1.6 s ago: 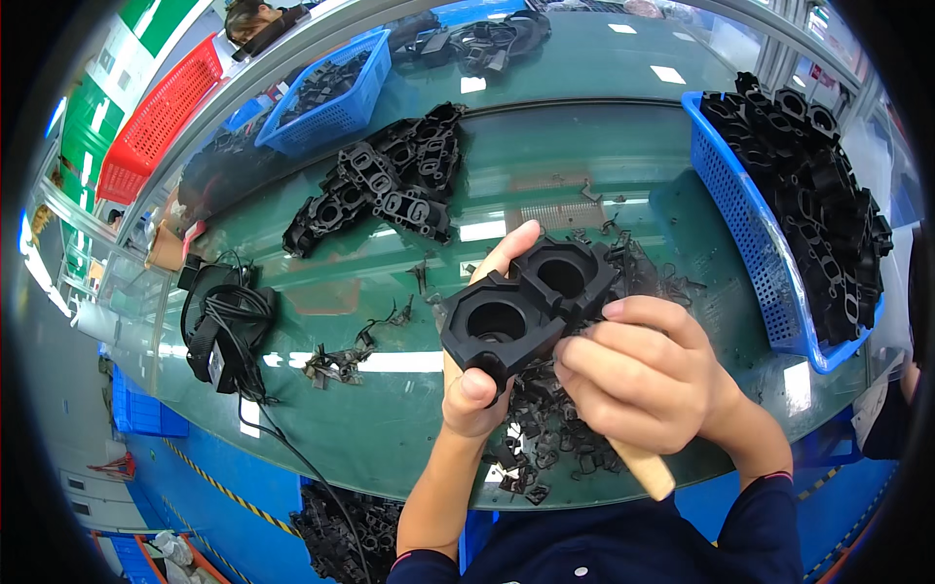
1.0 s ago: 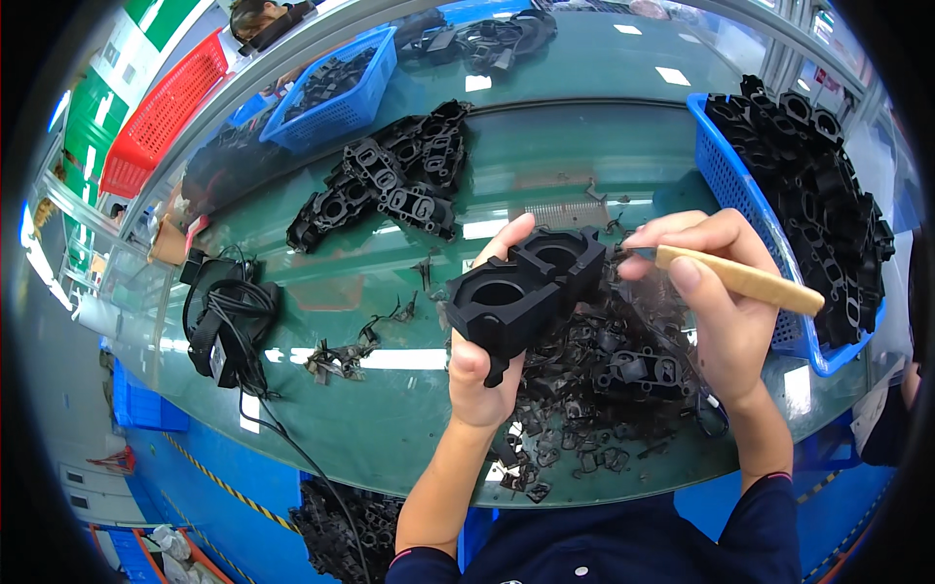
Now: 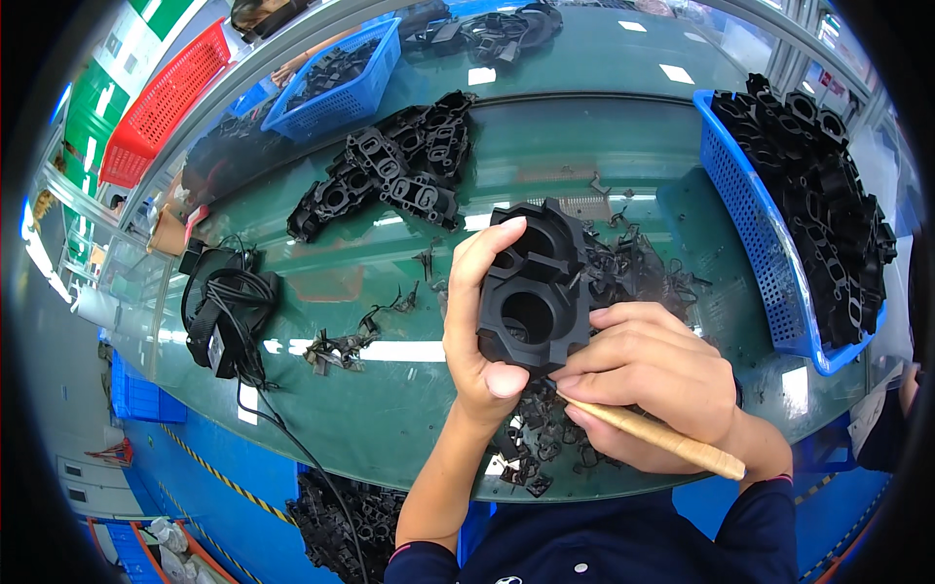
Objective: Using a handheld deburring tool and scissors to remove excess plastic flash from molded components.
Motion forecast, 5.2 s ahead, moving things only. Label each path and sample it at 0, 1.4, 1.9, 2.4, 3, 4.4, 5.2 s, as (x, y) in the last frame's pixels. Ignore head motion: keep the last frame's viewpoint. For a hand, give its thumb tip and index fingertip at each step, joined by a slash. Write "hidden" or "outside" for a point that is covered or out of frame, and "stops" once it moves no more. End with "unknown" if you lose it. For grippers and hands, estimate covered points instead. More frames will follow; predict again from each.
black twin-bore molded plastic housing: (533, 288) (516, 284) (532, 296) (552, 317) (547, 325) (546, 318) (555, 302)
deburring knife with tan handle and blue blade: (646, 429) (608, 458) (716, 321) (674, 357) (674, 370) (644, 379) (679, 288)
left hand: (504, 419)/(490, 219) (526, 349)/(483, 229) (487, 267)/(538, 240) (532, 269)/(546, 290) (537, 274)/(535, 298) (525, 265)/(537, 312) (529, 258)/(547, 291)
right hand: (574, 406)/(578, 385) (563, 388)/(571, 378) (647, 303)/(653, 277) (608, 332)/(607, 314) (617, 342)/(612, 323) (599, 329)/(603, 313) (615, 295)/(606, 278)

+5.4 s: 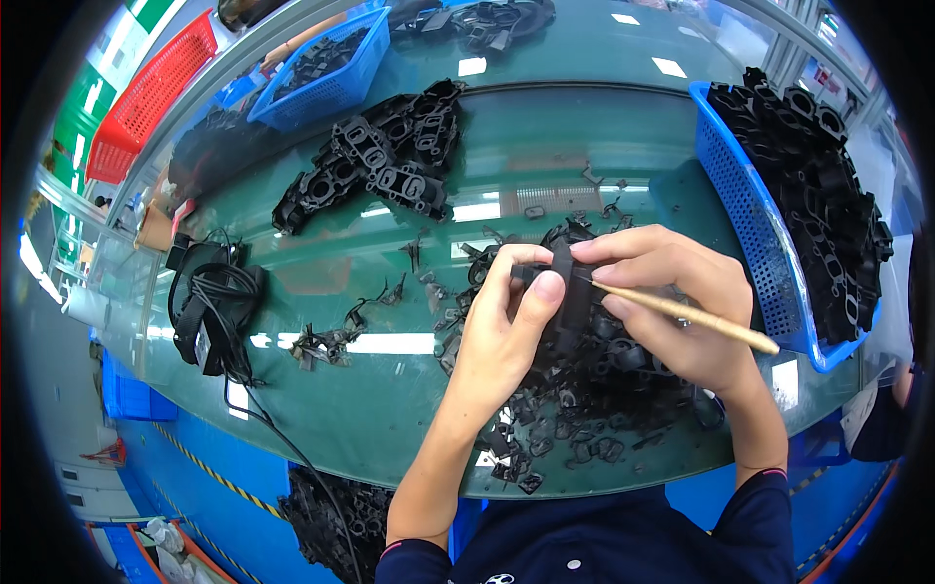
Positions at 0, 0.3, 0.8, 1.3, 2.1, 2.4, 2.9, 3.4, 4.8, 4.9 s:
black twin-bore molded plastic housing: (565, 295) (566, 273) (549, 254) (512, 263) (501, 268) (501, 280) (515, 266) (558, 319) (501, 270) (511, 274)
deburring knife with tan handle and blue blade: (682, 314) (693, 323) (683, 362) (632, 407) (696, 314) (692, 342) (727, 267) (727, 288) (646, 373) (652, 368)
left hand: (551, 269)/(550, 262) (568, 303)/(542, 232) (594, 338)/(501, 234) (590, 323)/(481, 271) (600, 329)/(467, 283) (598, 326)/(464, 294) (582, 325)/(458, 256) (433, 260)/(583, 258) (348, 285)/(519, 222) (418, 303)/(532, 225)
right hand: (606, 296)/(608, 275) (614, 304)/(623, 281) (604, 334)/(615, 309) (600, 336)/(608, 308) (633, 315)/(623, 299) (619, 324)/(617, 308) (681, 252)/(667, 246) (654, 279)/(655, 254) (599, 302)/(603, 275) (605, 299)/(616, 277)

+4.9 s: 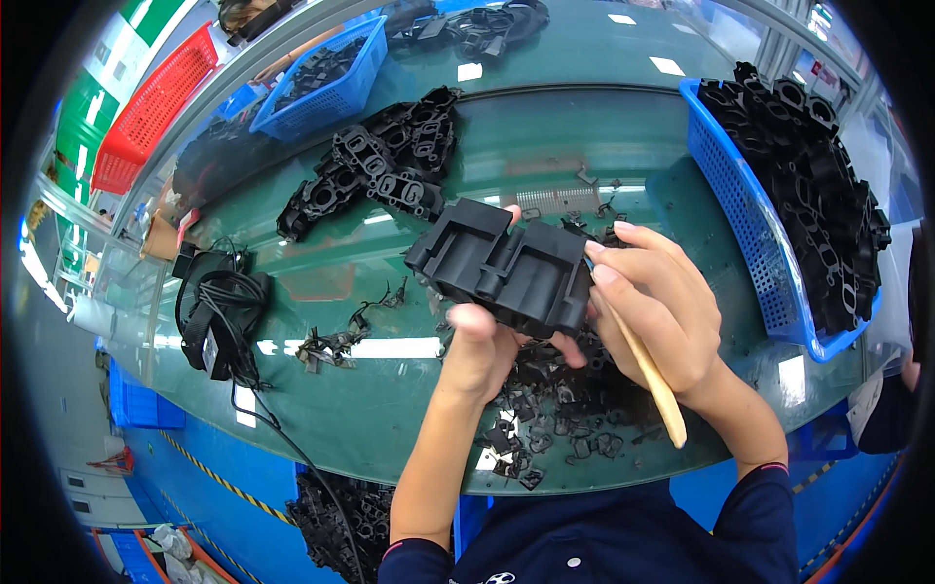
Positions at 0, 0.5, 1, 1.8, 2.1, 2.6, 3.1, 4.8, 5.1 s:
black twin-bore molded plastic housing: (501, 272) (486, 270) (496, 266) (491, 268) (491, 271) (508, 270) (516, 272) (532, 272) (530, 271)
deburring knife with tan handle and blue blade: (640, 358) (666, 320) (638, 355) (665, 294) (661, 315) (681, 262) (677, 307) (654, 347) (647, 369)
left hand: (413, 298)/(523, 225) (426, 272)/(529, 256) (436, 253)/(538, 255) (442, 261)/(541, 253) (476, 285)/(538, 254) (501, 273)/(562, 250) (493, 272)/(565, 257) (567, 306)/(569, 259) (573, 302)/(565, 259)
right hand: (593, 292)/(601, 270) (592, 311)/(593, 287) (586, 312)/(584, 296) (599, 285)/(595, 270) (589, 298)/(593, 274) (613, 257)/(609, 244) (606, 277)/(608, 261) (602, 284)/(610, 270) (604, 283)/(616, 263)

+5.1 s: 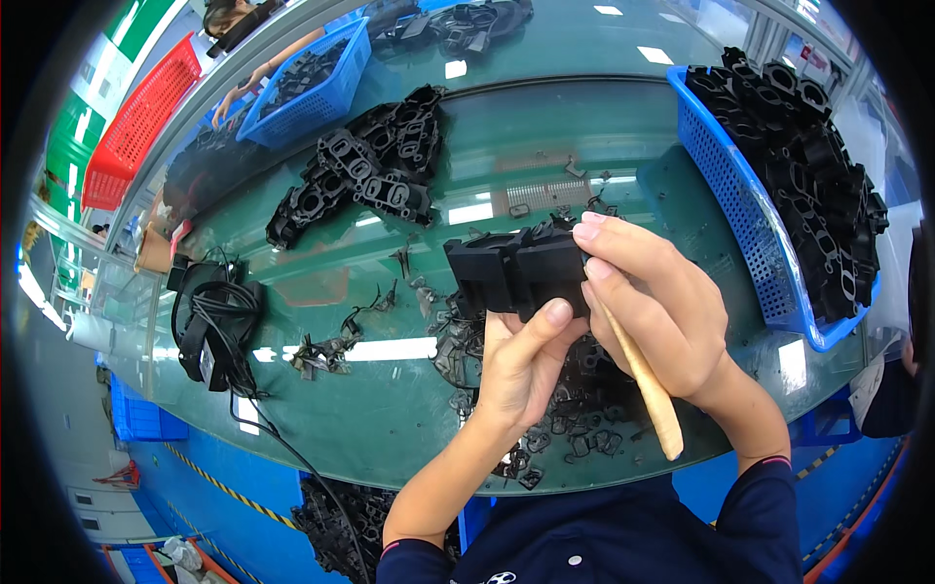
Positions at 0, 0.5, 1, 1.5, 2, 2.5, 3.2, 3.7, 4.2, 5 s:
black twin-bore molded plastic housing: (517, 272) (522, 269) (520, 274) (523, 266) (523, 275) (507, 300) (521, 313) (525, 310) (529, 294) (530, 328)
deburring knife with tan handle and blue blade: (640, 369) (712, 287) (662, 290) (652, 277) (684, 239) (662, 263) (687, 305) (671, 290) (651, 280) (643, 280)
left hand: (562, 302)/(552, 257) (530, 285)/(554, 255) (558, 295)/(527, 249) (558, 289)/(535, 250) (512, 291)/(562, 258) (424, 303)/(549, 252) (415, 302)/(564, 279) (446, 314)/(537, 260) (415, 270)/(514, 236) (522, 248)/(609, 271)
right hand: (592, 282)/(604, 261) (635, 247)/(634, 224) (607, 272)/(614, 241) (609, 267)/(629, 256) (624, 223)/(625, 200) (612, 253)/(602, 229) (603, 283)/(584, 262) (601, 259)/(586, 265) (580, 258)/(577, 242) (574, 301)/(549, 231)

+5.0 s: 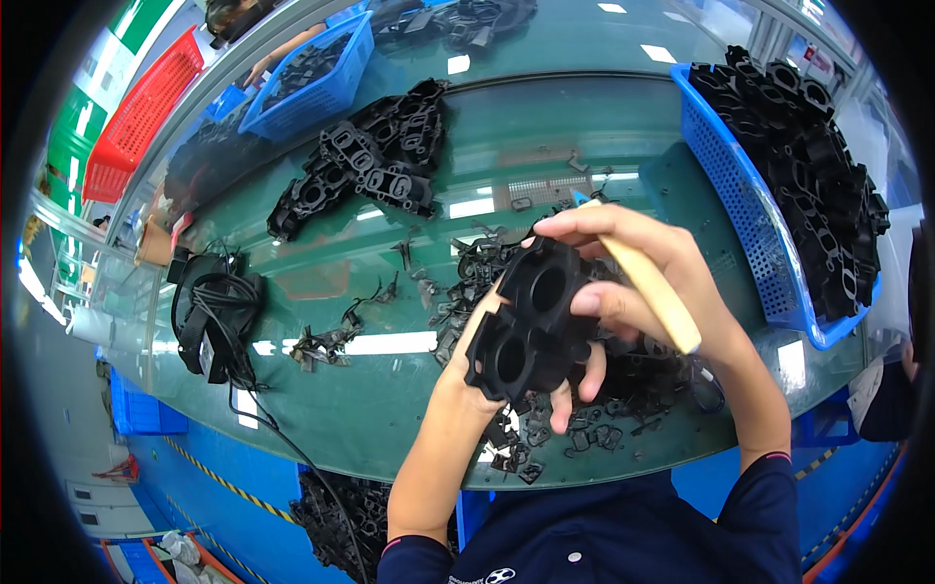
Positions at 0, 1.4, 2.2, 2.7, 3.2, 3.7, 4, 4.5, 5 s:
black twin-bore molded plastic housing: (529, 321) (525, 274) (535, 288) (535, 282) (511, 263) (509, 256) (523, 242) (553, 232) (527, 254)
deburring knife with tan handle and blue blade: (643, 273) (668, 346) (682, 331) (666, 362) (624, 364) (687, 265) (687, 205) (697, 245) (645, 342)
left hand: (522, 241)/(608, 265) (527, 299)/(511, 242) (558, 338)/(524, 242) (557, 335)/(519, 245) (536, 305)/(485, 232) (514, 278)/(497, 238) (429, 232)/(542, 235) (515, 251)/(557, 234) (469, 252)/(543, 226)
right hand: (573, 294)/(549, 224) (600, 318)/(604, 310) (619, 339)/(624, 327) (604, 337)/(615, 325) (576, 315)/(590, 321) (611, 230)/(618, 233) (634, 195)/(629, 200) (632, 223)/(630, 209) (575, 317)/(583, 300)

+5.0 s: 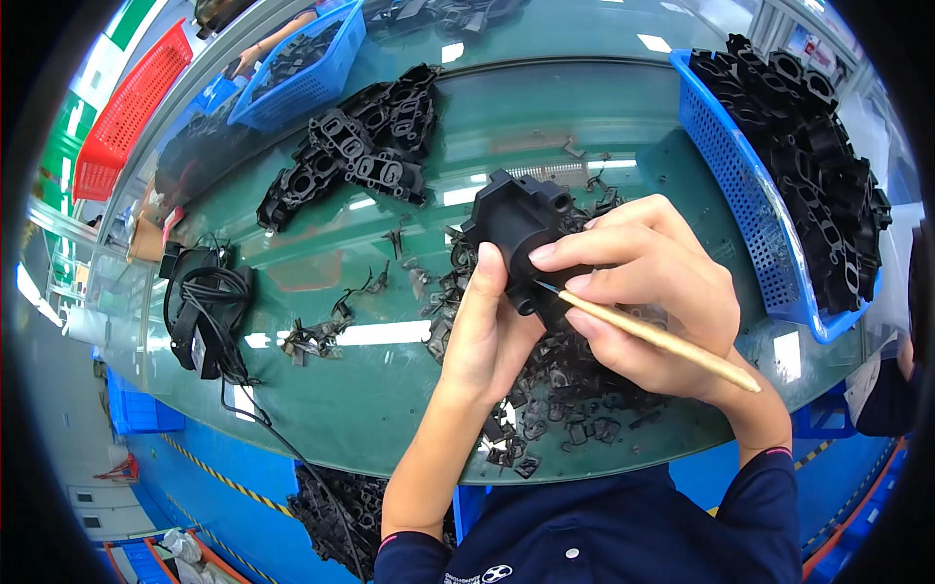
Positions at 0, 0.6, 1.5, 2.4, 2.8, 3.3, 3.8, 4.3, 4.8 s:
black twin-bore molded plastic housing: (526, 239) (524, 246) (489, 242) (466, 238) (476, 242) (507, 231) hidden (849, 144) (885, 155)
deburring knife with tan handle and blue blade: (652, 334) (665, 332) (788, 158) (605, 351) (784, 164) (575, 281) hidden (876, 190) (857, 324)
left hand: (464, 237)/(543, 211) (464, 252)/(539, 210) (424, 227)/(504, 194) (400, 256)/(475, 195) (405, 239)/(483, 199) (456, 243)/(503, 207) (580, 310)/(580, 271) (586, 305)/(583, 271) (610, 380)/(618, 311)
right hand: (577, 307)/(587, 289) (589, 320)/(595, 304) (749, 119)/(731, 124) (555, 308)/(550, 300) (750, 116)/(732, 115) (526, 279)/(537, 203) unknown

